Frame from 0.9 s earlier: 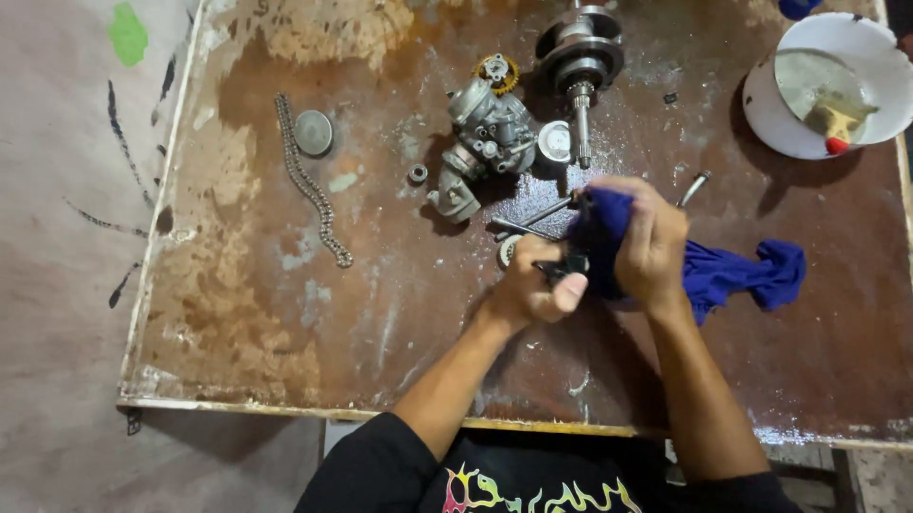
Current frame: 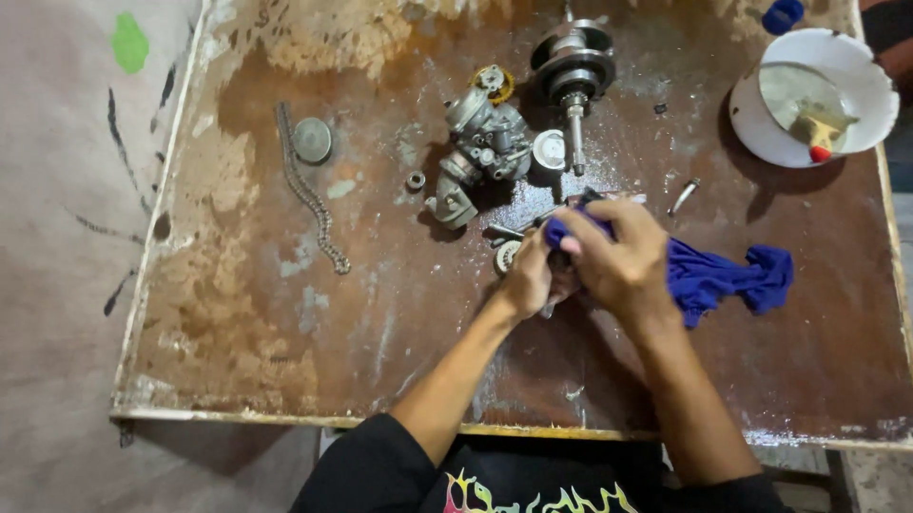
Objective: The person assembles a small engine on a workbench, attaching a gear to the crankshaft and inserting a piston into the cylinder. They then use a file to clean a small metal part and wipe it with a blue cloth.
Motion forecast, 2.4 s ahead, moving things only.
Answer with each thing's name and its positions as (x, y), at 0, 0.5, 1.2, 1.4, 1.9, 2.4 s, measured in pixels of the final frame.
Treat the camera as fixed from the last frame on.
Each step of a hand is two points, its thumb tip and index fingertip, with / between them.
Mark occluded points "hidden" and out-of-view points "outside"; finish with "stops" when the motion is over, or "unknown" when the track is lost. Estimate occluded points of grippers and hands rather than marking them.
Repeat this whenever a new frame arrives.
blue cloth: (690, 274) (701, 276) (685, 255) stops
black metal part with silver bracket: (558, 265) (565, 247) (470, 253) (461, 260) (442, 240) (442, 240)
left hand: (550, 222)/(567, 260) (545, 210)/(561, 267) (505, 262)/(473, 242) (490, 270)/(472, 247) (339, 148)/(300, 132) (305, 172)/(289, 181)
right hand: (588, 222)/(588, 200) (633, 192)/(606, 189) (703, 207)/(738, 189) (713, 214)/(732, 192) (677, 213)/(705, 207) (690, 213)/(715, 218)

